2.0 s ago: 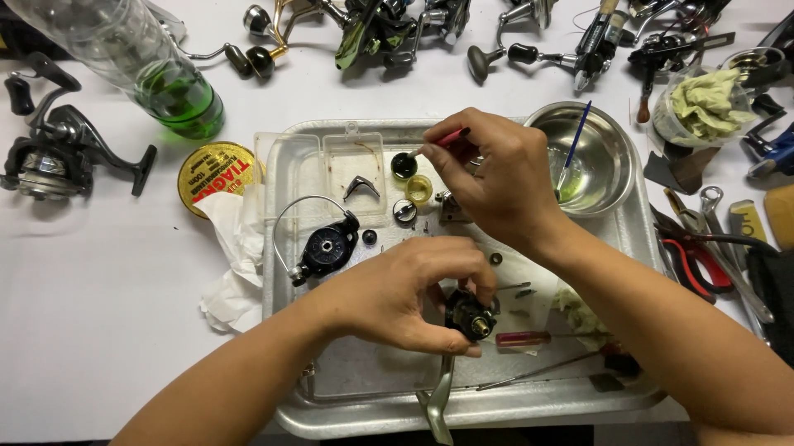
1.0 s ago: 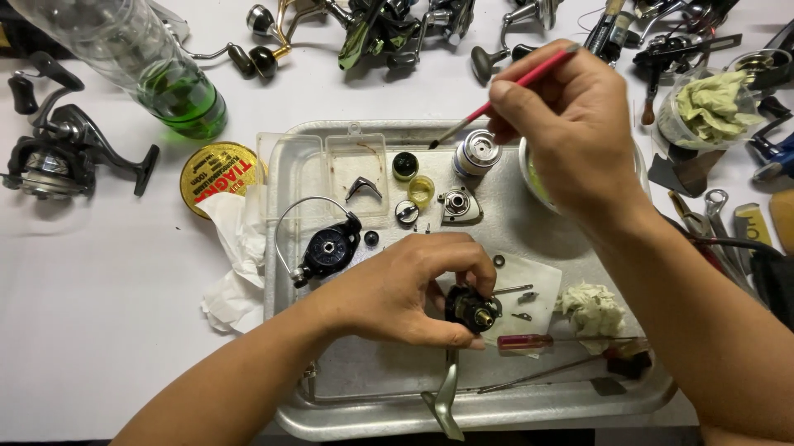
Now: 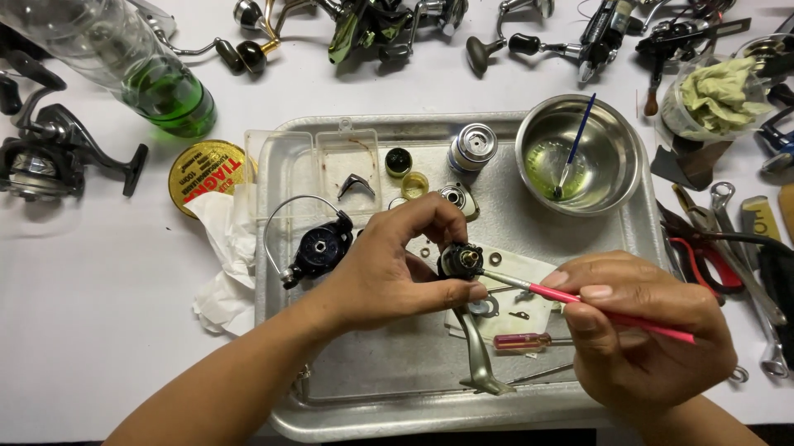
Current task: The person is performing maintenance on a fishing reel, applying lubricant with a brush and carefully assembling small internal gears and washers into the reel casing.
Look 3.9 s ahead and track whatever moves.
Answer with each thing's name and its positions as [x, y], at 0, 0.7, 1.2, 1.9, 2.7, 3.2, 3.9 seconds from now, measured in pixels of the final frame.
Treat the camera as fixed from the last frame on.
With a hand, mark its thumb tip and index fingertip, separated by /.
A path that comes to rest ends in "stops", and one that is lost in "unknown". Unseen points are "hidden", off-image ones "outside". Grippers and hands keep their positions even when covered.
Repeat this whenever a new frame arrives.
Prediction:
pink-handled brush: [583, 304] [579, 309] [569, 312] [582, 313] [588, 323] [600, 308] [581, 336]
right hand: [578, 305]/[596, 296] [574, 308]/[593, 299] [557, 312]/[582, 302] [574, 309]/[596, 300] [572, 312]/[596, 305] [575, 303]/[601, 303] [551, 353]/[576, 333]

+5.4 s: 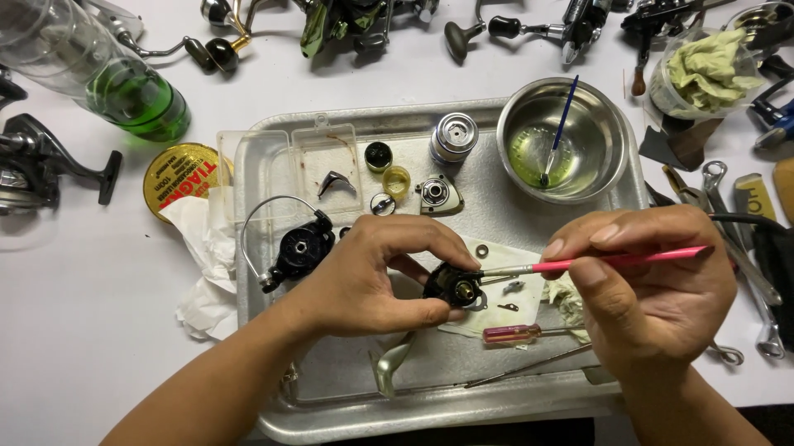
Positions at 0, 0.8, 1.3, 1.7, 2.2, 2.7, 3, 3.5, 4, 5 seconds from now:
black reel body with silver foot: [448, 290] [449, 294] [448, 296] [449, 296] [449, 296] [452, 293] [453, 289] [452, 291] [449, 299] [427, 323]
pink-handled brush: [591, 261] [576, 267] [572, 268] [573, 271] [577, 273] [592, 277] [607, 277] [589, 291] [660, 220] [340, 96]
left hand: [460, 310]/[475, 272] [455, 313]/[481, 274] [453, 312]/[482, 276] [456, 316]/[482, 277] [456, 316]/[483, 277] [459, 313]/[480, 276] [461, 312]/[478, 269] [464, 314]/[479, 273] [453, 316]/[479, 286] [431, 340]/[467, 321]
right hand: [581, 262]/[613, 241] [563, 275]/[588, 245] [562, 285]/[583, 251] [566, 287]/[590, 262] [579, 291]/[603, 277] [586, 284]/[616, 277] [602, 279]/[636, 270] [579, 299]/[604, 293] [673, 219]/[676, 194] [314, 107]/[306, 53]

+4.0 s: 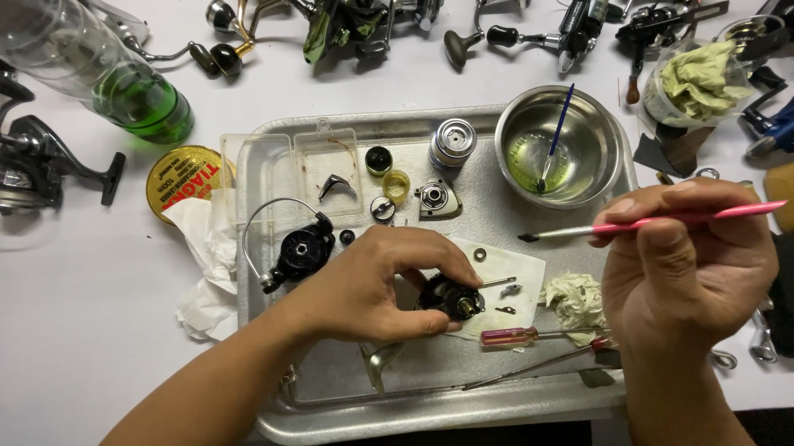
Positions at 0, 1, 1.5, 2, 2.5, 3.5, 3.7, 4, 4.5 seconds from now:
black reel body with silver foot: [447, 300] [425, 324] [427, 321] [426, 321] [425, 322] [424, 315] [429, 299] [436, 277] [430, 256]
pink-handled brush: [651, 223] [341, 102] [346, 123] [344, 125] [332, 122] [346, 125] stops
left hand: [450, 317]/[476, 287] [429, 341]/[464, 322] [432, 338]/[466, 316] [428, 339]/[463, 318] [427, 339]/[462, 317] [430, 335]/[459, 311] [439, 321]/[460, 283] [444, 300]/[452, 253] [445, 277]/[438, 225]
right hand: [663, 223]/[667, 198] [316, 111]/[309, 59] [324, 128]/[321, 88] [317, 101]/[329, 80] [359, 172]/[339, 104] [358, 136]/[362, 76] [390, 92]/[417, 51] [553, 130]/[566, 116] [638, 270]/[612, 254]

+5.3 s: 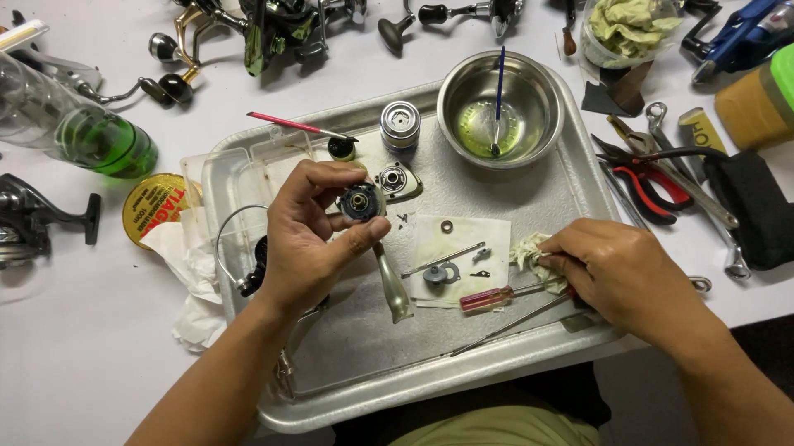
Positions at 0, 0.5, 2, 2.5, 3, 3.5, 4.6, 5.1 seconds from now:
black reel body with silver foot: [361, 211] [372, 218] [385, 233] [401, 248] [403, 252] [406, 261] [411, 264] [412, 266]
flat metal retainer ring plate: [448, 273] [448, 273] [461, 216] [479, 217] [451, 245] [430, 261] [422, 260] [421, 261]
left hand: [383, 225]/[355, 183] [393, 235]/[368, 188] [408, 252]/[391, 207] [417, 269]/[411, 222] [421, 273]/[416, 225] [428, 283]/[423, 235] [425, 294]/[429, 238] [424, 295]/[427, 243]
right hand: [548, 259]/[545, 249] [471, 274]/[468, 270] [472, 232]/[480, 217] [494, 238]/[502, 217] [466, 251]/[478, 231] [446, 268]/[459, 251] [427, 279]/[426, 237] [426, 277]/[424, 241]

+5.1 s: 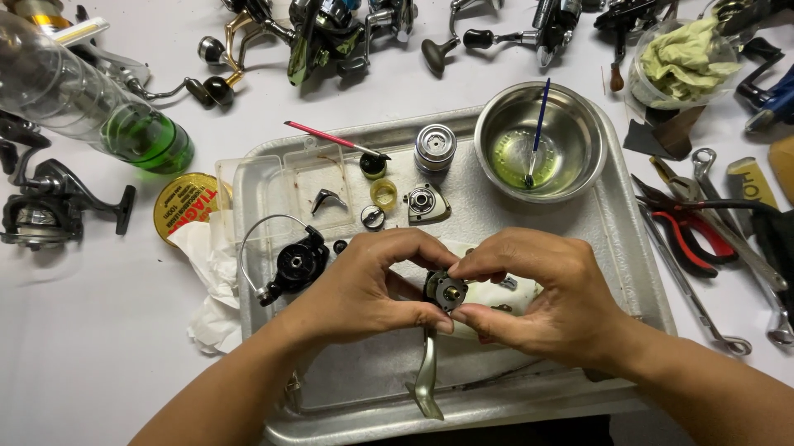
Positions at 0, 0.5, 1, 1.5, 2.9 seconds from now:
black reel body with silver foot: [440, 296] [429, 274] [356, 206] [263, 160] [431, 269]
flat metal retainer ring plate: [450, 292] [433, 265] [348, 189] [242, 140] [436, 264]
tiny screw: hidden hidden [425, 240] [416, 242] [484, 229]
left hand: [451, 327]/[458, 273] [442, 300]/[441, 243] [373, 219]/[360, 171] [276, 162]/[254, 124] [449, 293]/[435, 238]
right hand: [454, 309]/[456, 272] [502, 250]/[502, 234] [470, 260]/[469, 251] [424, 233]/[431, 233] [490, 232]/[494, 231]

